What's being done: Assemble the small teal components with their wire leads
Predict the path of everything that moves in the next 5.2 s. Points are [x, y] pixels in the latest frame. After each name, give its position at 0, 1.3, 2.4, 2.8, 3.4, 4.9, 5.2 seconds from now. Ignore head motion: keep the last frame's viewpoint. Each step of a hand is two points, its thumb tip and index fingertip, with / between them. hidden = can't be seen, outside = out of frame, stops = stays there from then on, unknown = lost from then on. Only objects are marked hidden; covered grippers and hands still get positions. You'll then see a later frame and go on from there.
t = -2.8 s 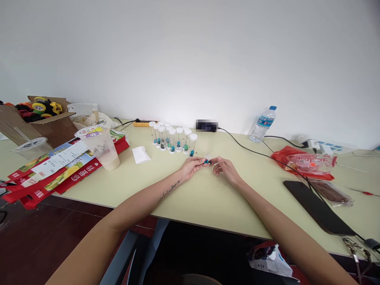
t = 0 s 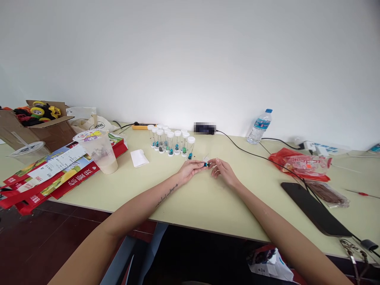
right hand: [217, 159]/[209, 164] [217, 159]/[209, 165] [209, 168]/[210, 168] [211, 165]/[210, 173] [210, 167]/[210, 171] [209, 168]/[210, 169] [211, 165]/[211, 175]

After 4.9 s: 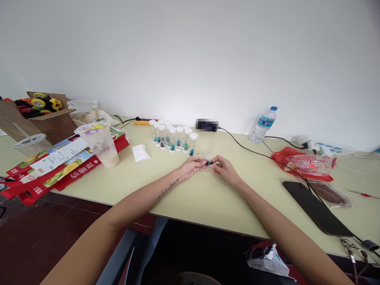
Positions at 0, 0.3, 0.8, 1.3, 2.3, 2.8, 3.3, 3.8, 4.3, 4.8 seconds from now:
right hand: [211, 165]/[212, 166] [213, 161]/[212, 172] [221, 157]/[211, 161] [221, 157]/[210, 162] [224, 156]/[210, 161] [223, 156]/[210, 161] [222, 156]/[210, 162] [221, 156]/[210, 162] [220, 157]/[210, 163] [212, 163]/[211, 166]

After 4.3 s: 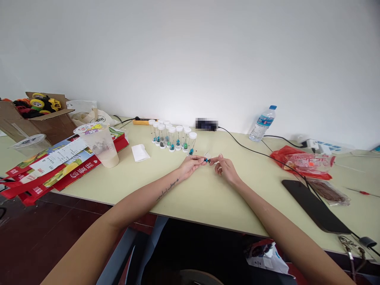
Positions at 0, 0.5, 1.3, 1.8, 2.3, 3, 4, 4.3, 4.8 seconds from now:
right hand: [220, 156]/[210, 162] [211, 162]/[210, 165] stops

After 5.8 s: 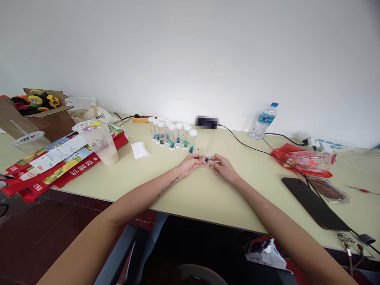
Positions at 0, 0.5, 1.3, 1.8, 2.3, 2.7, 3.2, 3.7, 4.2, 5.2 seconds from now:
right hand: [211, 161]/[212, 165] [211, 160]/[213, 166] [211, 160]/[212, 166] [210, 162]/[212, 164] [211, 161]/[212, 166] [210, 163]/[212, 164] [211, 160]/[212, 166] [211, 159]/[211, 168] [212, 158]/[211, 169] [217, 155]/[210, 160]

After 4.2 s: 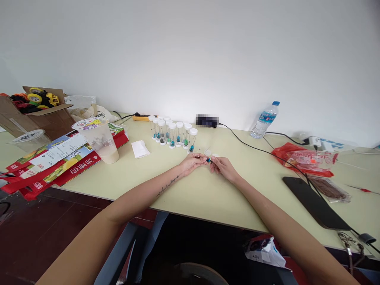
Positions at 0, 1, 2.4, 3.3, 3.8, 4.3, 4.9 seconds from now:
right hand: [213, 157]/[212, 168] [218, 154]/[210, 159] [217, 155]/[211, 161] [218, 154]/[210, 158] stops

